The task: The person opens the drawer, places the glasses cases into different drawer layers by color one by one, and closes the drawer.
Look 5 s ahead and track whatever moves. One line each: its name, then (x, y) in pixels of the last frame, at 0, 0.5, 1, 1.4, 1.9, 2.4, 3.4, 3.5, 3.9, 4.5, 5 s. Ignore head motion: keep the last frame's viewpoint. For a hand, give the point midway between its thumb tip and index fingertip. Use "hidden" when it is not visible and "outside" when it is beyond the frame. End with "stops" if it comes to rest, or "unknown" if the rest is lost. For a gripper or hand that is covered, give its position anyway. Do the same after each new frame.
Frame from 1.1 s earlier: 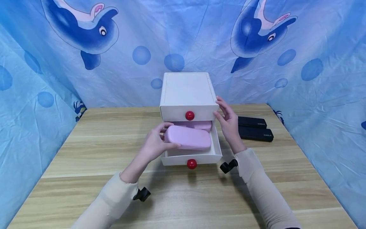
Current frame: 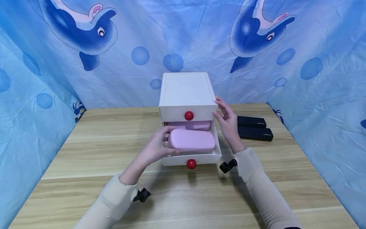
left hand: (174, 141) (174, 142) (175, 142) (175, 142) (174, 140) (175, 141) (179, 169) (180, 176) (183, 183) (183, 180) (186, 173)

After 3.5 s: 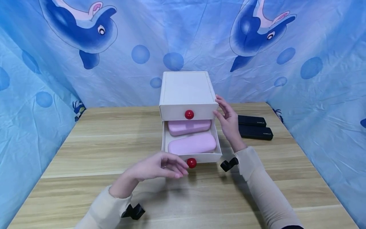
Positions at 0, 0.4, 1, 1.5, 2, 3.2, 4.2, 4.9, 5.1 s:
pink glasses case: (192, 144) (192, 144) (192, 144) (192, 144) (192, 144) (192, 140) (191, 132) (190, 127) (191, 127)
white drawer with red knob: (192, 155) (192, 155) (192, 155) (192, 155) (191, 154) (191, 150) (191, 141) (190, 135) (190, 134)
left hand: (181, 174) (183, 182) (183, 179) (186, 172) (190, 169) (192, 161) (190, 150) (189, 142) (189, 142)

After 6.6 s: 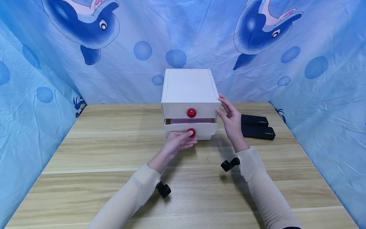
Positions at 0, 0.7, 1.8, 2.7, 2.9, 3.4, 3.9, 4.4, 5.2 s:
left hand: (190, 134) (190, 131) (189, 128) (185, 132) (186, 131) (181, 123) (164, 108) (157, 99) (162, 98)

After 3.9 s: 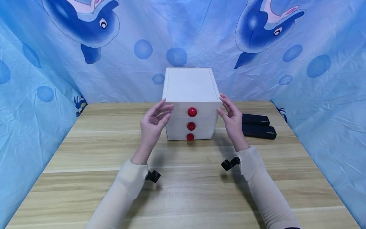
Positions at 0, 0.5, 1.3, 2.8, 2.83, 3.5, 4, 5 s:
left hand: (164, 107) (158, 99) (163, 97) (158, 95) (158, 96) (159, 97) stops

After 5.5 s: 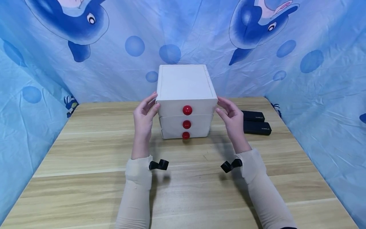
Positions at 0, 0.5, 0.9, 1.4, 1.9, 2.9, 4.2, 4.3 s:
right hand: (215, 102) (217, 106) (216, 114) (211, 124) (199, 132) (190, 136) (182, 134) (182, 134)

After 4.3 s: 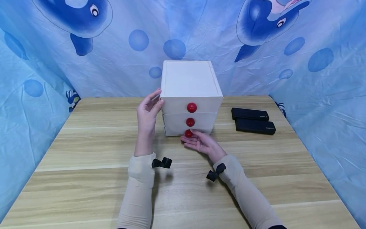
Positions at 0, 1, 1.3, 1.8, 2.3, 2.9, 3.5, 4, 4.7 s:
white drawer with red knob: (189, 131) (189, 136) (190, 138) (190, 142) (191, 145) (190, 149) (191, 152) stops
right hand: (185, 132) (186, 142) (187, 146) (189, 152) (189, 159) (189, 168) (190, 174) (192, 176) (202, 177)

